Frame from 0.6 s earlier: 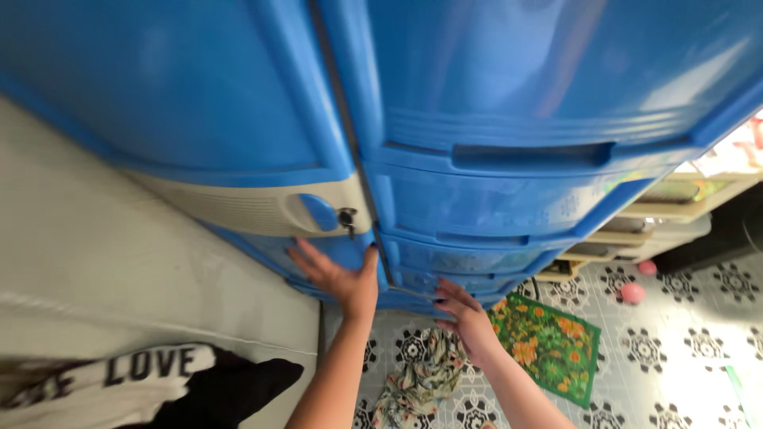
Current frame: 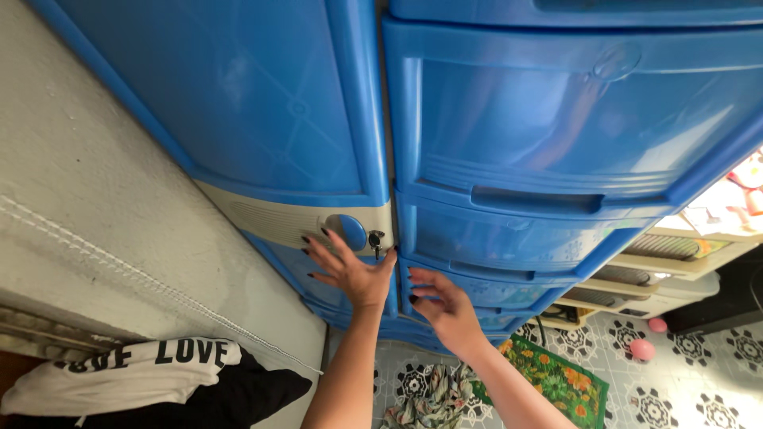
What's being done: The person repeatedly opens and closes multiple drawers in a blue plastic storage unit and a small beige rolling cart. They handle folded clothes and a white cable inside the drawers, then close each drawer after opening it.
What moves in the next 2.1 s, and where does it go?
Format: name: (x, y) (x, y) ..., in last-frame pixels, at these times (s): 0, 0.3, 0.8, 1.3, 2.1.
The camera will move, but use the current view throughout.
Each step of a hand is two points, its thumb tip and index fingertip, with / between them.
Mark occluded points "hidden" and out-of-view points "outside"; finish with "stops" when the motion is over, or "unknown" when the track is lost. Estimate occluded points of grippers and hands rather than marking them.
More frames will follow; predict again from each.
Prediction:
blue plastic wardrobe door: (286, 167) (286, 167) (291, 182) (234, 226) (221, 246)
left hand: (398, 249)/(326, 228) (394, 254)/(333, 232) (366, 263)/(342, 239) (305, 329)/(289, 322) (277, 338)/(297, 347)
right hand: (414, 302)/(411, 272) (387, 270)/(394, 238) (370, 274)/(392, 240) (339, 340)/(328, 305) (304, 348)/(300, 316)

